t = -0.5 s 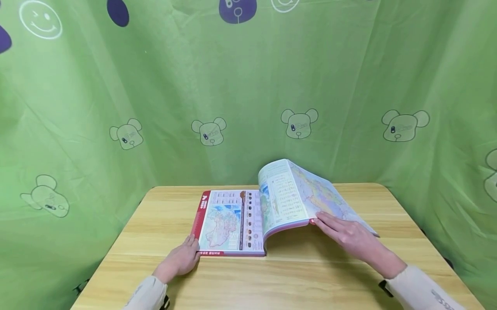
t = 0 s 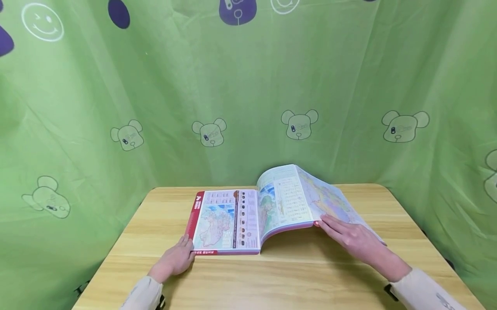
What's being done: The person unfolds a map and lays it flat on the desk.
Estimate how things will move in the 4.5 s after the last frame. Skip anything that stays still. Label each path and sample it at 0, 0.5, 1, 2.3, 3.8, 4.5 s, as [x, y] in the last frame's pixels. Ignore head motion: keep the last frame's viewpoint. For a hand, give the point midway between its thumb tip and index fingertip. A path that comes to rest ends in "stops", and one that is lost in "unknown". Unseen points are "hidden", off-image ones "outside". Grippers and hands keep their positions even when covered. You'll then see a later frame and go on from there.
colorful folding map: [281, 203] [281, 204] [286, 208] [286, 216] stops
right hand: [337, 227] [341, 230] [349, 232] [347, 241] [345, 246] [346, 247]

